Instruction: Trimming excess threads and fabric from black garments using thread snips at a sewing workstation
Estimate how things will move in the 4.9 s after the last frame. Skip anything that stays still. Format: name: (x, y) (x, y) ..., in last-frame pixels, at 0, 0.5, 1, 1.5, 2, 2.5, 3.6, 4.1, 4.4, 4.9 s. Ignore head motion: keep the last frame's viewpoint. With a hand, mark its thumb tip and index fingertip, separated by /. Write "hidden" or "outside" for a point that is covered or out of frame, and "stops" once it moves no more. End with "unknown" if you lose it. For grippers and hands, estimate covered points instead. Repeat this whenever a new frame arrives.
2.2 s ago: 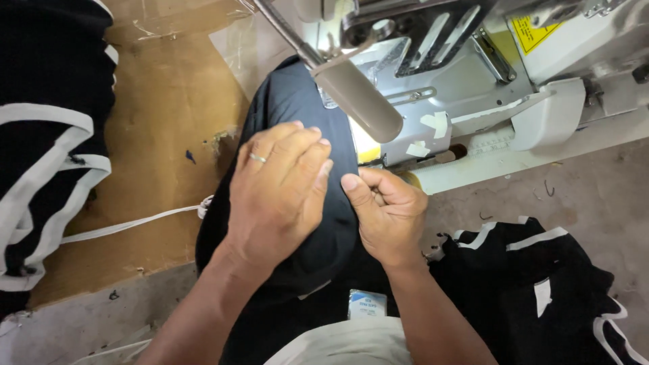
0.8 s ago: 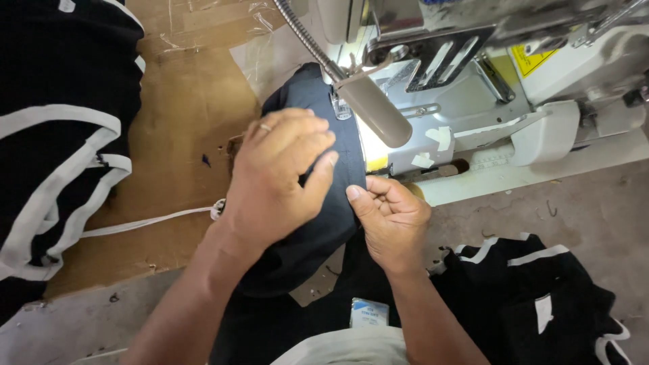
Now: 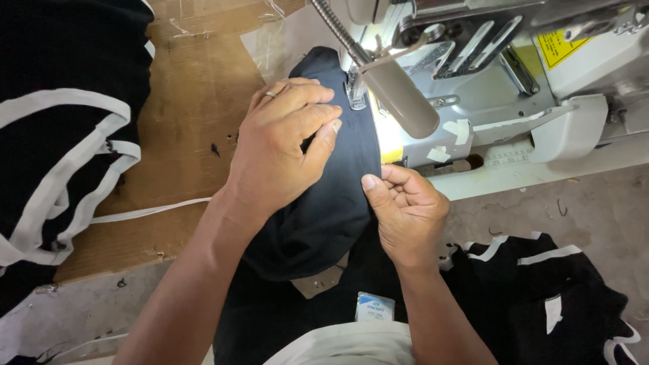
black T-shirt with white trim: (324, 203) (322, 199) (325, 196) (326, 193) (325, 195) (317, 194) (318, 211) (344, 263) (341, 220) (351, 187)
metal thread snips: hidden hidden hidden hidden hidden hidden (435, 232) (455, 228) (472, 225) (476, 179)
left hand: (330, 121)/(338, 115) (329, 107)/(337, 102) (333, 103)/(339, 96) (330, 93)/(336, 86) (329, 90)/(334, 83) (323, 89)/(329, 88) (349, 247)/(345, 233) (332, 234)/(344, 214) (252, 186)/(258, 172) (231, 142)/(255, 140)
right hand: (367, 180)/(374, 168) (371, 179)/(378, 170) (386, 174)/(392, 172) (382, 175)/(388, 171) (379, 182)/(388, 173) (382, 182)/(389, 168) (468, 217)/(414, 193) (376, 234)/(382, 241) (408, 194)/(438, 192) (464, 134)/(463, 148)

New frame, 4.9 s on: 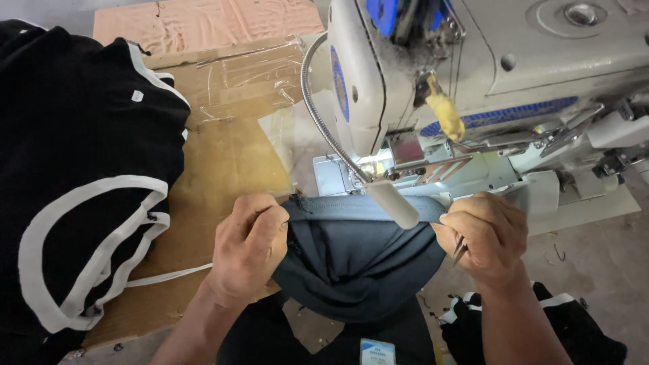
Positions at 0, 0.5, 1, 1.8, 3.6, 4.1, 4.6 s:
black T-shirt with white trim: (360, 253) (363, 252) (357, 255) (344, 256) hidden hidden outside
metal thread snips: (459, 246) (452, 197) (424, 205) (370, 220) hidden hidden hidden
left hand: (259, 216)/(281, 216) (309, 205)/(315, 222) (321, 206)/(333, 217) (324, 209)/(339, 208) unknown
right hand: (447, 210)/(447, 221) (452, 172)/(461, 201) (414, 236)/(421, 186) (359, 215)/(362, 205) unknown

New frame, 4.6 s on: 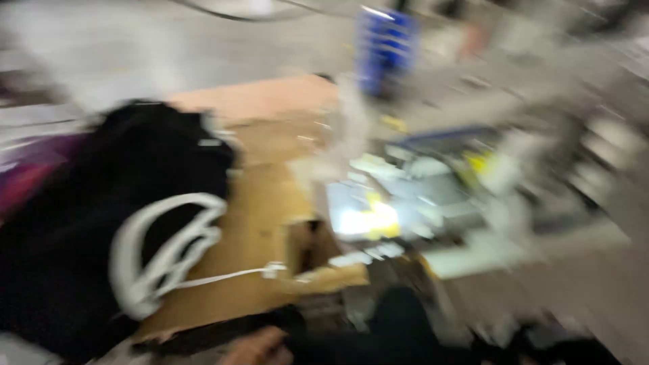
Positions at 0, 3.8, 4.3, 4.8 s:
black T-shirt with white trim: (117, 213) outside outside (32, 331)
left hand: (282, 353)/(293, 328) (61, 122)/(27, 104) (70, 145)/(62, 138) outside/(10, 324)

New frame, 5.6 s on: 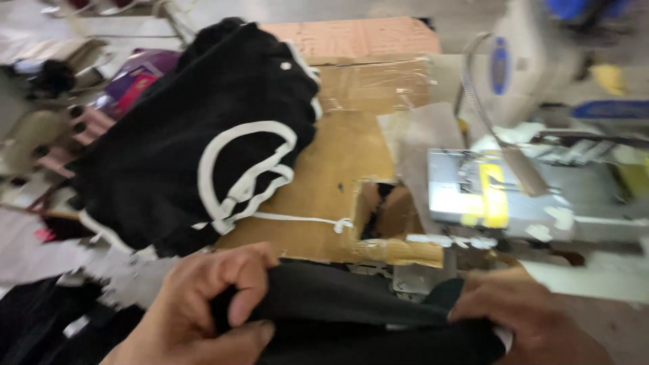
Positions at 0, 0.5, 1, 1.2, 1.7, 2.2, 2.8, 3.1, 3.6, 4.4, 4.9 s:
black T-shirt with white trim: (350, 314) (314, 334) (293, 237) (358, 197) (371, 204) (380, 200) (381, 201) (383, 202) (403, 226) (389, 234) (416, 316)
left hand: (268, 329)/(230, 315) (270, 341)/(308, 306) (219, 202)/(232, 152) (312, 106)/(306, 68) (451, 263)/(440, 243) (447, 229)/(441, 226) (440, 230)/(439, 233) (427, 227)/(428, 235) (395, 190)/(399, 195) (357, 208)/(348, 213) (376, 328)/(355, 336)

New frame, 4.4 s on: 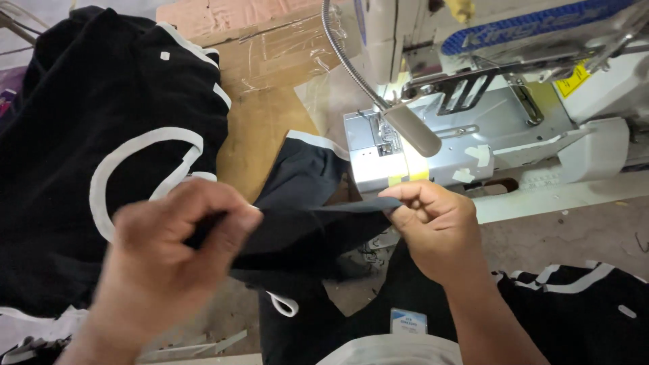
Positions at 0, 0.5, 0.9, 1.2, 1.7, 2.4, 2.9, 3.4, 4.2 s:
black T-shirt with white trim: (309, 228) (366, 296) (375, 308) (357, 302) (351, 290) (349, 300) (352, 284) (363, 214) (355, 216)
left hand: (253, 219)/(244, 227) (325, 326)/(306, 340) (363, 300)/(356, 316) (355, 304)/(352, 315) (364, 327)/(362, 300) (344, 329)/(315, 342) (326, 261)/(338, 260) (357, 125)/(352, 125) (367, 98)/(370, 97)
right hand: (397, 208)/(386, 201) (448, 281)/(467, 299) (420, 296)/(412, 287) (374, 293)/(361, 288) (379, 288)/(371, 285) (388, 321)/(376, 313) (385, 305)/(387, 293) (401, 198)/(402, 200) (400, 205)/(397, 211)

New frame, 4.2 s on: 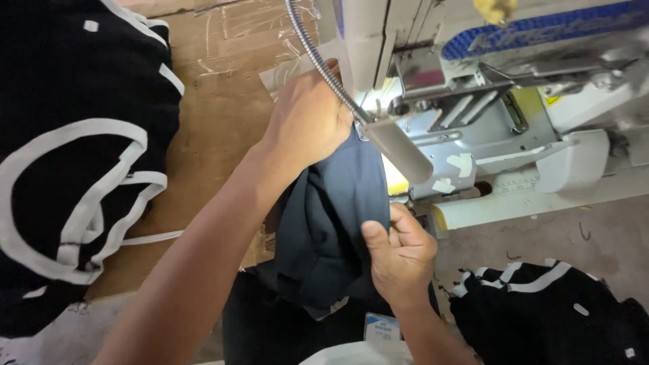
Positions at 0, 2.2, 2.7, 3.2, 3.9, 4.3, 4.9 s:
black T-shirt with white trim: (324, 228) (353, 222) (332, 218) (311, 194) (310, 200) (295, 221) (296, 218)
left hand: (340, 95)/(342, 93) (279, 283)/(282, 251) (98, 282)/(86, 263) (227, 248)/(211, 224) (299, 254)/(292, 252) (198, 339)/(203, 318) (266, 322)/(263, 325)
right hand: (374, 219)/(370, 222) (414, 306)/(404, 256) (480, 306)/(469, 283) (377, 296)/(368, 294) (374, 314)/(367, 306) (387, 315)/(374, 289) (387, 220)/(366, 206)

